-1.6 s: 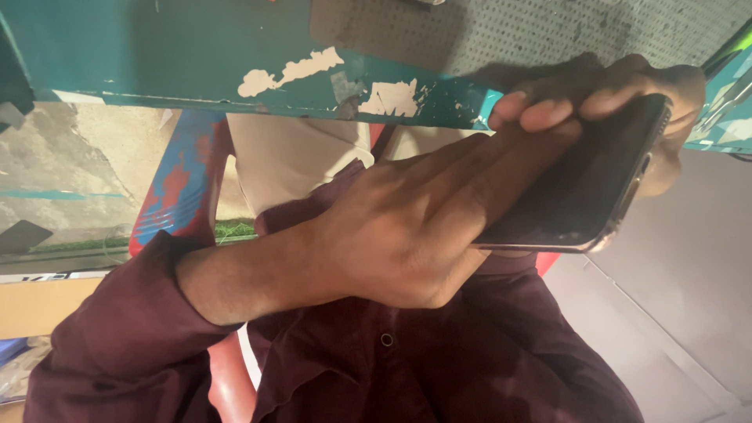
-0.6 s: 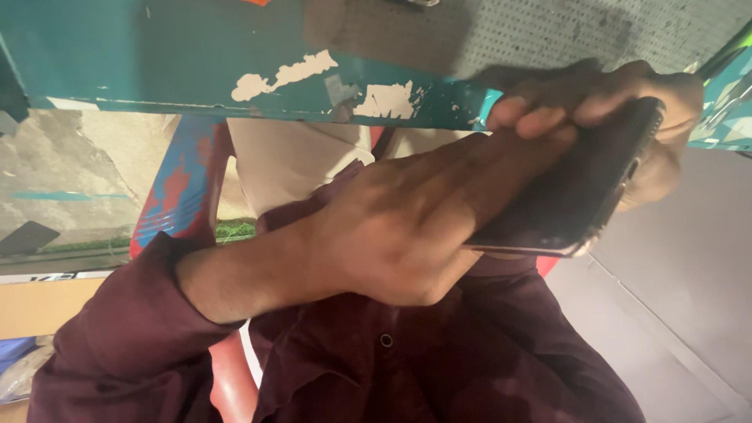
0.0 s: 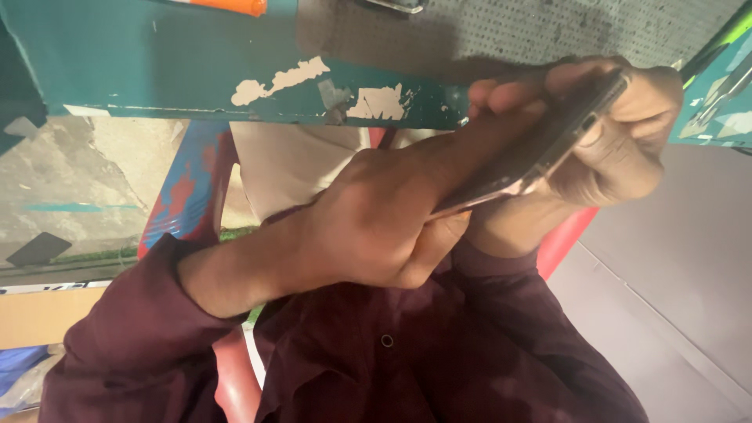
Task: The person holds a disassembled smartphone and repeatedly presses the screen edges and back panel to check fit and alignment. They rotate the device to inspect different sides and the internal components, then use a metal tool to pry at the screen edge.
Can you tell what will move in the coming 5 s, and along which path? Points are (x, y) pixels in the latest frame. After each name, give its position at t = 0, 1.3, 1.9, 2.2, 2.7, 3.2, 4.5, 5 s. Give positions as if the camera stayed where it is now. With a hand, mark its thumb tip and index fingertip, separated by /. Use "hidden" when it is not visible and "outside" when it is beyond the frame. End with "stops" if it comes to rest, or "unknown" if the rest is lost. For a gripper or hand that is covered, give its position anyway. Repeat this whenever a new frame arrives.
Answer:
disassembled smartphone: (529, 153) (413, 49) (433, 72) (432, 78) (434, 70) (504, 82) (542, 128) (610, 27)
left hand: (464, 198)/(495, 127) (437, 81)/outside (482, 138)/outside (490, 149)/(526, 12) (481, 144)/(527, 47) (425, 103)/(459, 64) (485, 229)/(510, 29) (509, 150)/outside
right hand: (598, 116)/(569, 72) (515, 145)/(510, 110) (502, 140)/(512, 124) (499, 139)/(508, 125) (507, 126)/(508, 117) (587, 105)/(596, 88) (462, 223)/(596, 52) (505, 123)/outside

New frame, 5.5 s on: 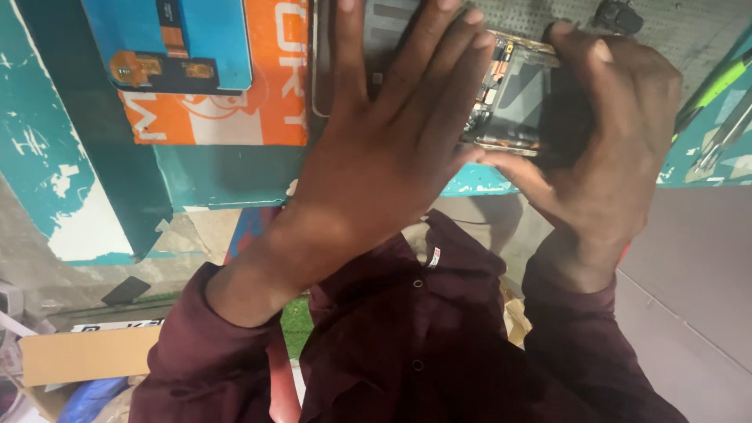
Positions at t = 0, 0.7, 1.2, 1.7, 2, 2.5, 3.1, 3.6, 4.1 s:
disassembled smartphone: (529, 96) (525, 85) (523, 84) (524, 83) (521, 83) (520, 81) (522, 78) (521, 72) (513, 74)
left hand: (478, 155)/(469, 42) (477, 153)/(481, 46) (474, 155)/(475, 50) (471, 151)/(469, 54) (464, 154)/(466, 56) (466, 152)/(466, 54) (461, 137)/(469, 53) (456, 132)/(465, 49) (450, 124)/(466, 55)
right hand: (479, 174)/(599, 57) (484, 153)/(523, 53) (485, 141)/(531, 52) (484, 147)/(540, 52) (490, 147)/(533, 52) (490, 135)/(526, 50) (490, 123)/(529, 46) (499, 114)/(536, 53) (494, 109)/(519, 49)

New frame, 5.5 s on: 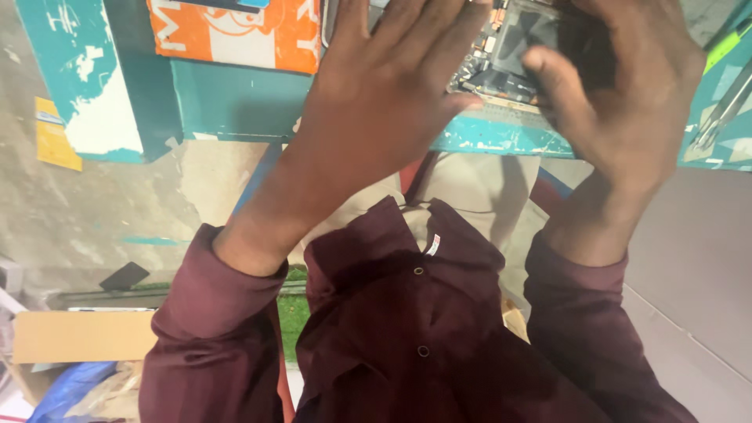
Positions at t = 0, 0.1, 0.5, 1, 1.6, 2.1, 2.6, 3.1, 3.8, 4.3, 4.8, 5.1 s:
disassembled smartphone: (535, 45) (539, 45) (549, 54) (565, 51) (565, 47) (568, 50) (558, 53) (544, 46) (540, 37) (535, 37) stops
metal tweezers: (723, 113) (723, 113) hidden hidden hidden hidden (721, 152) (657, 48) (604, 84) (601, 74) (596, 58) (598, 15)
left hand: (471, 107)/(471, 0) (471, 113)/outside (465, 115)/outside (470, 114)/(476, 1) (481, 114)/outside (482, 115)/(481, 4) (452, 128)/(459, 9) (460, 124)/(464, 8) (438, 60)/(452, 11) (439, 56)/outside (433, 55)/outside (442, 49)/outside
right hand: (537, 83)/(578, 19) (537, 106)/(603, 20) (575, 79)/(655, 7) (679, 82)/(706, 55) (740, 65)/outside outside (737, 117)/(732, 89) (613, 46)/(703, 37) (594, 69)/(663, 70) (587, 59)/(635, 68) (584, 46)/(647, 46) (596, 12)/(629, 2)

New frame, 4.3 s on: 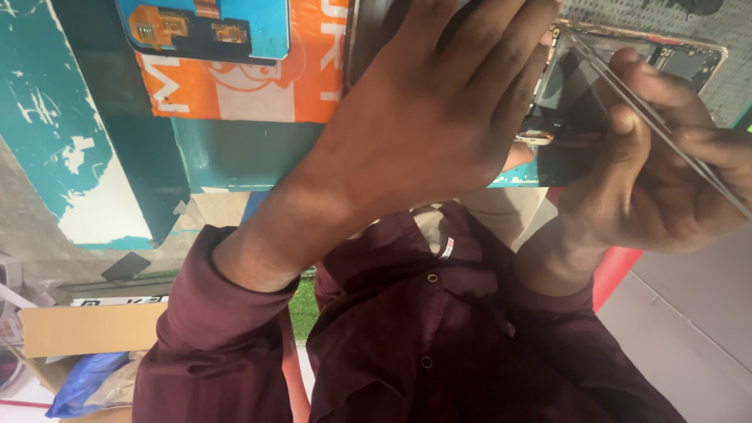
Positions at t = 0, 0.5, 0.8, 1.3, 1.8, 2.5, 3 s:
metal tweezers: (656, 120) (654, 107) (661, 58) (671, 53) (671, 56) (682, 60) hidden
left hand: (476, 101)/(501, 39) (470, 102)/(510, 28) (479, 95)/(511, 28) (485, 150)/(524, 20) (480, 153)/(522, 24) (490, 154)/(516, 32) (516, 155)/(513, 56)
right hand: (641, 104)/(699, 127) (641, 95)/(719, 110) (660, 60)/(699, 48) (667, 51)/(687, 43) (659, 49)/(684, 33) (681, 52)/(711, 39) outside

